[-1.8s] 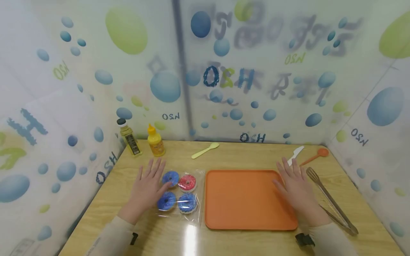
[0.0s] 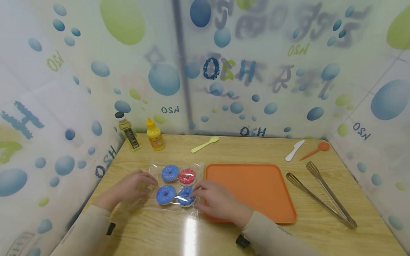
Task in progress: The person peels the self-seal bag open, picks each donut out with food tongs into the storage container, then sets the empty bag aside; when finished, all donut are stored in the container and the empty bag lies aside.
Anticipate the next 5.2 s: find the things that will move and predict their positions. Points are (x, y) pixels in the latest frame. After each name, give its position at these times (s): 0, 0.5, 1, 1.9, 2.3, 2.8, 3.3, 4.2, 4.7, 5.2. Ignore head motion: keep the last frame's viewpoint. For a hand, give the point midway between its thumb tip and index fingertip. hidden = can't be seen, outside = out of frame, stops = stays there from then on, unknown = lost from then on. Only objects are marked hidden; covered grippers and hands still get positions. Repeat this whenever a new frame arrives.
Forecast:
right hand: (189, 202) (186, 214) (189, 214) (192, 213) (194, 213) (201, 211) (194, 195) (195, 199) (199, 197) (204, 198)

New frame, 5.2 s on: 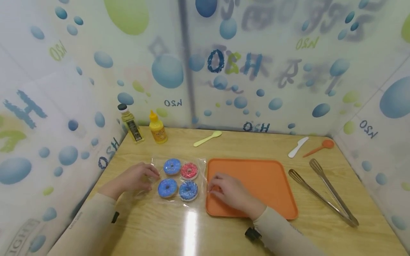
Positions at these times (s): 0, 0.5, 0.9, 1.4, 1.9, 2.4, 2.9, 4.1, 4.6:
left hand: (152, 184) (152, 184) (152, 184) (152, 184) (152, 184) (153, 184) (153, 185) (176, 177) (185, 178)
right hand: (206, 193) (201, 181) (196, 176) (197, 179) (202, 179) (209, 180) (211, 181) (206, 185) (206, 185)

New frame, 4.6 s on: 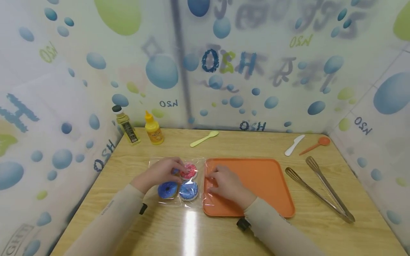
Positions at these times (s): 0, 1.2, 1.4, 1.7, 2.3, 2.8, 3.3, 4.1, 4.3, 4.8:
left hand: (182, 178) (179, 169) stops
right hand: (203, 185) (202, 181) (201, 176) (198, 177) (194, 183) (195, 182) (198, 177) (274, 180) (291, 181) (318, 187)

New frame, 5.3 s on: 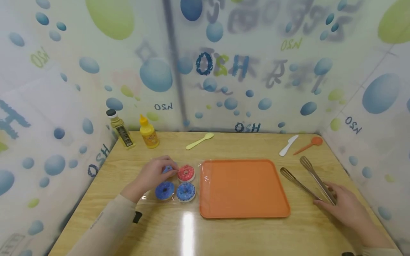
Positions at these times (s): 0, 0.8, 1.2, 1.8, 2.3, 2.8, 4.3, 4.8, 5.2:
metal food tongs: (315, 188) (306, 180) (276, 179) (239, 184) (223, 180) (215, 179) (228, 180) (255, 177) (277, 177)
red sprinkled donut: (186, 173) (186, 173) (186, 173) (186, 173) (186, 173) (186, 173) (200, 171) (226, 167) (246, 167)
right hand: (316, 191) (311, 187) (282, 187) (245, 190) (228, 185) (219, 181) (234, 184) (263, 182) (284, 182)

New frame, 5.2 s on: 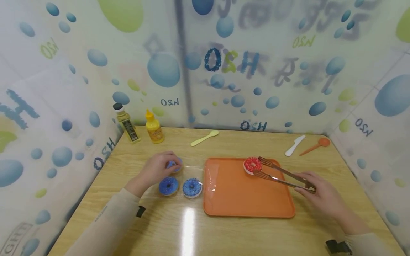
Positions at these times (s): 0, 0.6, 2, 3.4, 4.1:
metal food tongs: (284, 177) (293, 179) (241, 183) (224, 186) (229, 184)
red sprinkled donut: (252, 166) (261, 168) stops
right hand: (290, 183) (298, 185) (248, 187) (227, 187) (233, 186)

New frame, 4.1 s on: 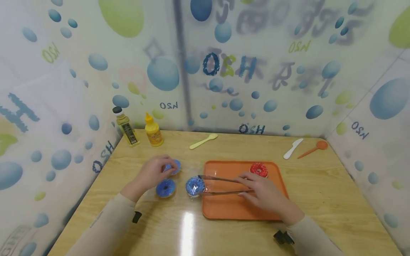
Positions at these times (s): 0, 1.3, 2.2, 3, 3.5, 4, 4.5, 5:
metal food tongs: (227, 186) (261, 181) (258, 179) (226, 187) (210, 187) (201, 186) (197, 187) (201, 186)
blue donut with dark sprinkles: (195, 186) (230, 172) stops
right hand: (232, 188) (266, 186) (262, 186) (231, 191) (215, 189) (204, 187) (198, 189) (202, 188)

